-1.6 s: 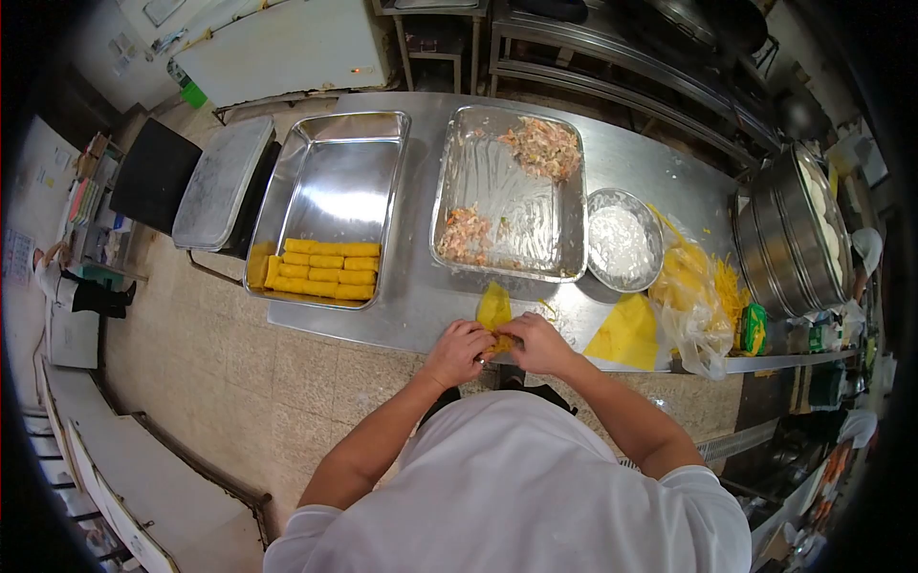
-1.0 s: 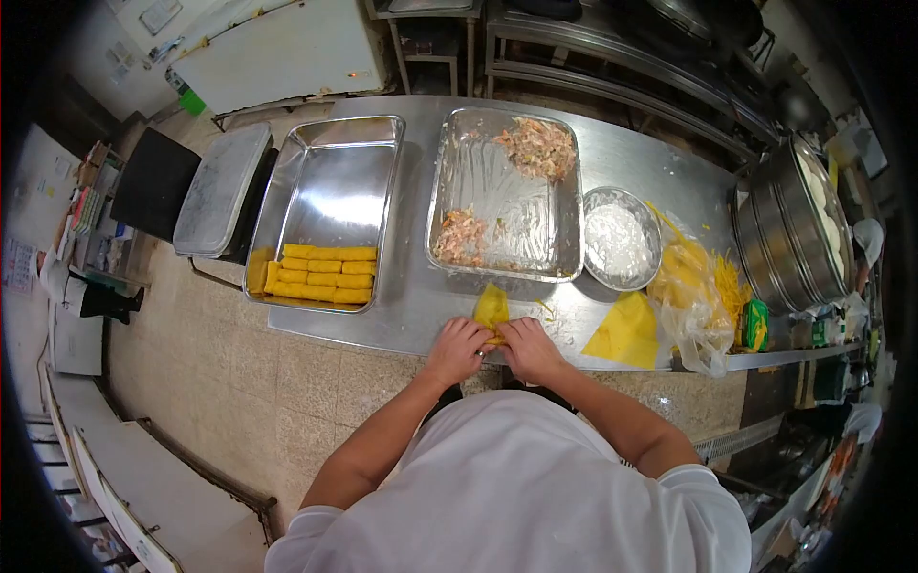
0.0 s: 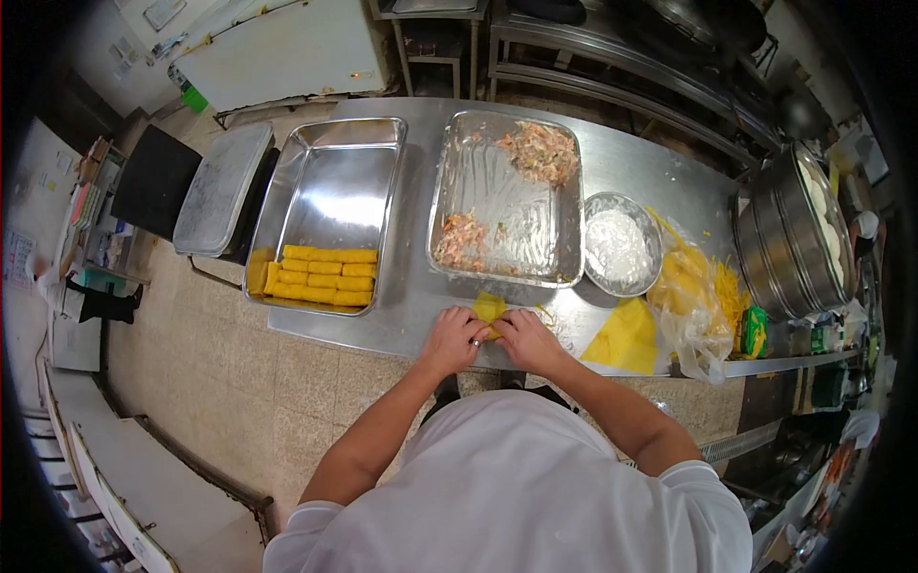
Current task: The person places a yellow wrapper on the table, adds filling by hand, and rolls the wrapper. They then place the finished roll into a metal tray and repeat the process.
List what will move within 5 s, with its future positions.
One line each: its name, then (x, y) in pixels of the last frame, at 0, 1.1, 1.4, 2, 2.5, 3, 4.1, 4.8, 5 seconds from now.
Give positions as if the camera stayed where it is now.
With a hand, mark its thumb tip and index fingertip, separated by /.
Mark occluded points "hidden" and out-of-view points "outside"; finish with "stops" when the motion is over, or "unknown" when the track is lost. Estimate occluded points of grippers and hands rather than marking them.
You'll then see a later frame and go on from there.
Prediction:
left hand: (486, 334)/(483, 325) (490, 342)/(497, 326) (490, 344)/(495, 326) (490, 344)/(495, 325) (491, 343)/(497, 327) (490, 343)/(495, 326) (493, 341)/(495, 322) (492, 319)/(495, 303) (493, 312)/(495, 296)
right hand: (500, 342)/(496, 326) (560, 305)/(557, 282) (555, 303)/(545, 281) (550, 331)/(526, 307) (619, 272)/(605, 251) (568, 321)/(544, 301) (507, 345)/(506, 328) (506, 321)/(505, 303) (504, 319)/(504, 297)

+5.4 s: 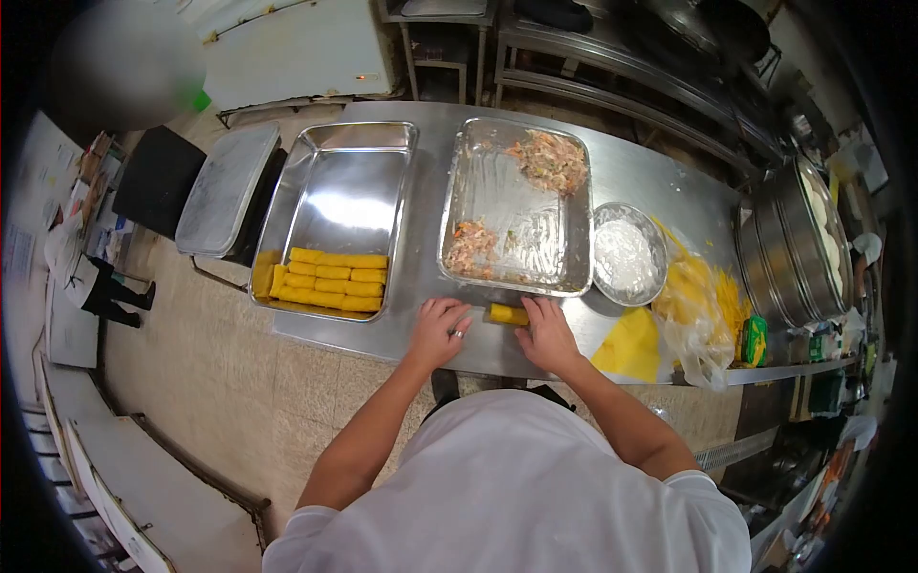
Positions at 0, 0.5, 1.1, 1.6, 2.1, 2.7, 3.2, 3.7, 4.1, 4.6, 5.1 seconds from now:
yellow spring roll wrapper: (508, 315) (459, 323) (305, 215) (287, 245) stops
yellow spring roll wrapper: (631, 345) (631, 345) (631, 345) (631, 345) (631, 345) (631, 345) (625, 343) (599, 359) (557, 351) (635, 444) (572, 371)
left hand: (467, 322)/(467, 307) (416, 335)/(412, 318) (415, 335)/(408, 314) (417, 337)/(409, 312) (418, 337)/(411, 314) (416, 337)/(412, 319) (526, 342)/(526, 331) (567, 347)/(571, 349) (546, 343)/(547, 342) (635, 431)/(632, 432) (552, 358)/(560, 339)
right hand: (520, 330)/(525, 298) (456, 321)/(451, 313) (308, 225)/(307, 217) (292, 236)/(291, 225) (293, 233)/(293, 221) (522, 370)/(523, 360) (651, 362)/(660, 360) (610, 368)/(618, 357) (593, 366)/(596, 354) (646, 468)/(645, 468) (599, 389)/(596, 392)

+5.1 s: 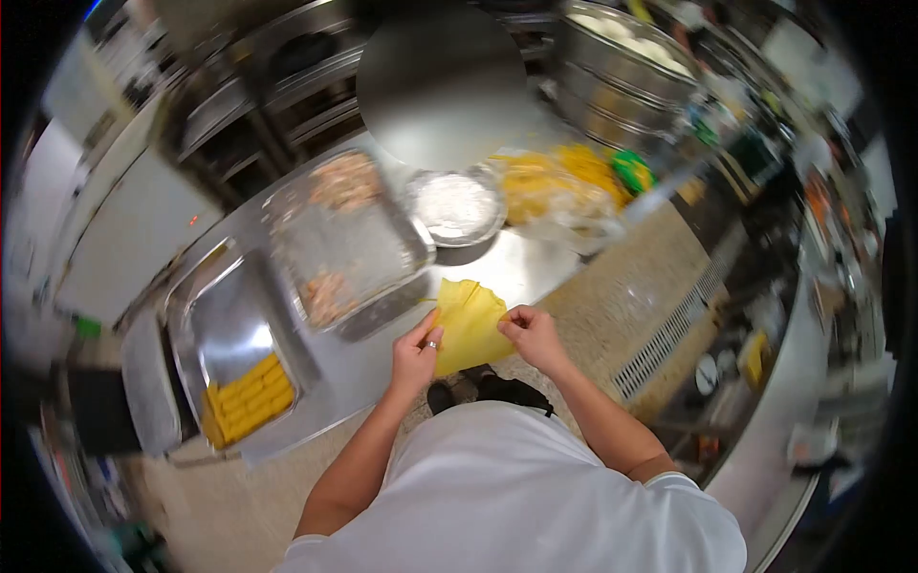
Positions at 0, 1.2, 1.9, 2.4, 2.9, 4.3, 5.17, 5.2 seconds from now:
yellow spring roll wrapper: (468, 327) (386, 338) stops
portion of meat filling: hidden (338, 301) (343, 304) (340, 297) (363, 254) (401, 353) stops
left hand: (439, 331)/(434, 311) (392, 357)/(381, 346) (390, 359)/(380, 349) (386, 355)/(375, 347) (351, 314)/(347, 300) (382, 369)/(372, 356) (374, 373)/(363, 366) (374, 375)/(363, 370)
right hand: (500, 323)/(500, 327) (343, 293)/(336, 291) (345, 307)/(352, 305) (335, 297)/(339, 300) (354, 241)/(351, 248) (414, 350)/(409, 345) (420, 321)/(415, 314) (422, 318)/(418, 311)

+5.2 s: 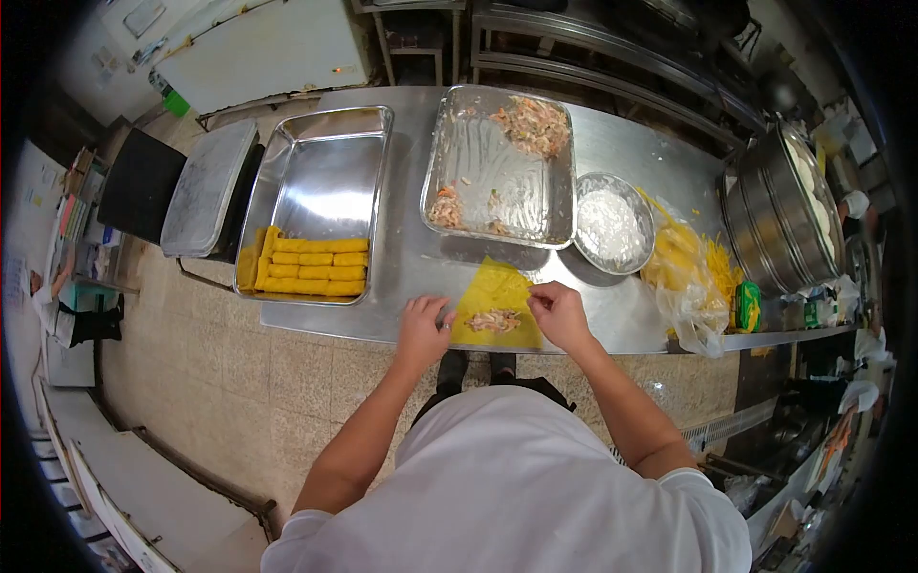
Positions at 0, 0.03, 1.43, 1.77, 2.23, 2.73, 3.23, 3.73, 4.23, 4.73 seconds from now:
left hand: (453, 320)/(447, 307) (452, 323)/(445, 311) (485, 348)/(492, 308) (482, 349)/(492, 306) (485, 350)/(488, 306) (489, 358)/(499, 312) (480, 345)/(492, 333) (491, 331)/(494, 319) (490, 328)/(493, 310) (490, 310)/(491, 300)
right hand: (530, 307)/(529, 297) (533, 305)/(533, 296) (495, 334)/(496, 323) (507, 333)/(507, 324) (507, 333)/(505, 321) (524, 350)/(514, 318) (511, 348)/(505, 326) (504, 338)/(503, 317) (505, 331)/(503, 318) (504, 320)/(507, 306)

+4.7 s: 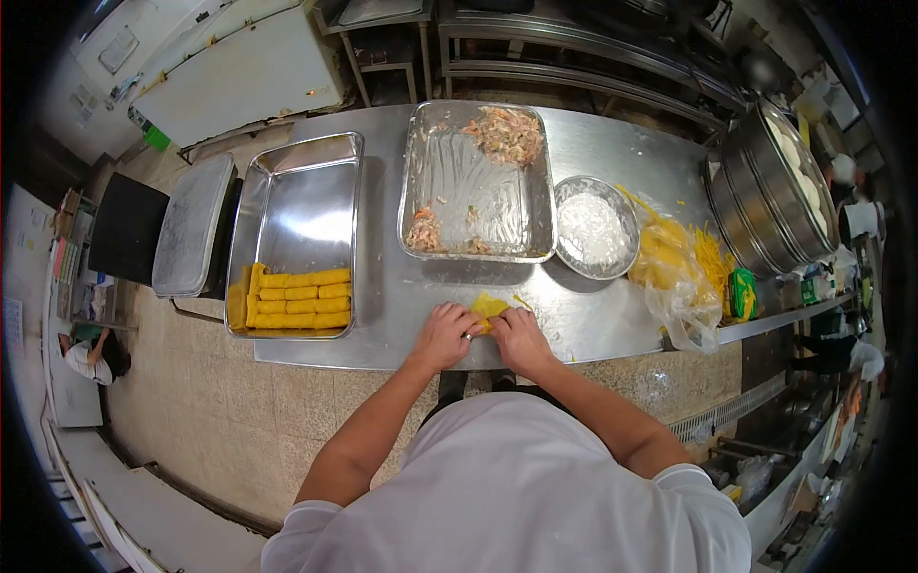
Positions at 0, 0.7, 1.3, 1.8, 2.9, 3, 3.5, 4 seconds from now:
yellow spring roll wrapper: (486, 315) (492, 322) (501, 330) (500, 331) (496, 333) (494, 328) (498, 316) (500, 311)
left hand: (477, 329)/(477, 318) (482, 340)/(486, 325) (490, 347)/(493, 332) (489, 348)/(493, 332) (492, 342)/(496, 327) (493, 339)/(496, 325) (494, 322)/(498, 308) (473, 306)/(471, 289)
right hand: (492, 337)/(494, 323) (594, 269)/(592, 249) (579, 275)/(564, 265) (536, 333)/(515, 321) (506, 348)/(508, 333) (507, 345)/(509, 330) (508, 329)/(508, 309) (516, 324)/(514, 295)

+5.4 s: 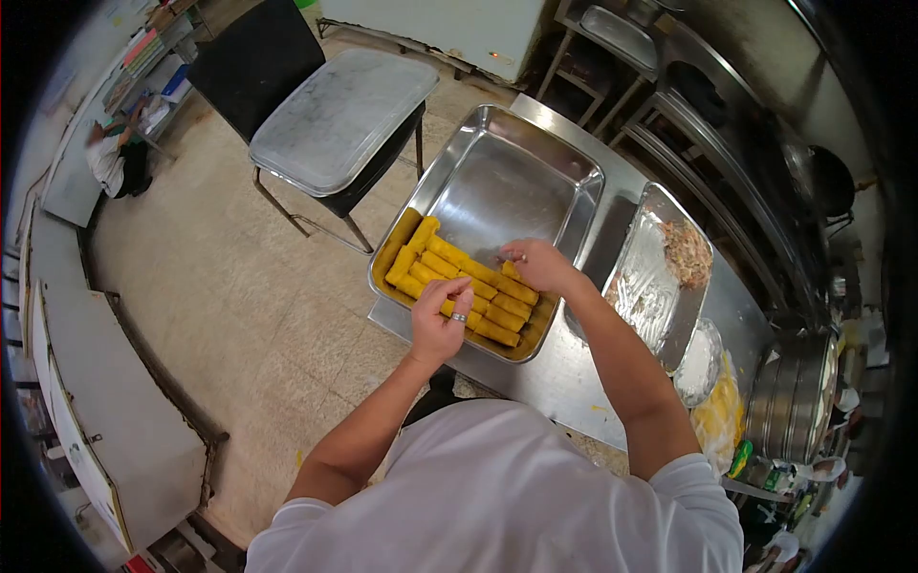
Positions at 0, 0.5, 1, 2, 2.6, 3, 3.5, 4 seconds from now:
clear plastic bag of yellow wrappers: (716, 418) (716, 418) (716, 418) (715, 431) (725, 436) (712, 420) (712, 407) (713, 403)
left hand: (468, 294)/(466, 282) (477, 298)/(476, 284) (639, 385)/(645, 374) (720, 429)/(724, 421) (739, 443)/(740, 435) (725, 434)/(730, 427) (715, 398)/(719, 390) (715, 396)/(719, 388)
right hand: (520, 264)/(505, 255) (551, 275)/(545, 257) (638, 398)/(637, 386) (733, 476)/(736, 472) (755, 447)/(755, 445) (761, 438)/(762, 431) (756, 442)/(759, 437) (760, 437)/(764, 431)

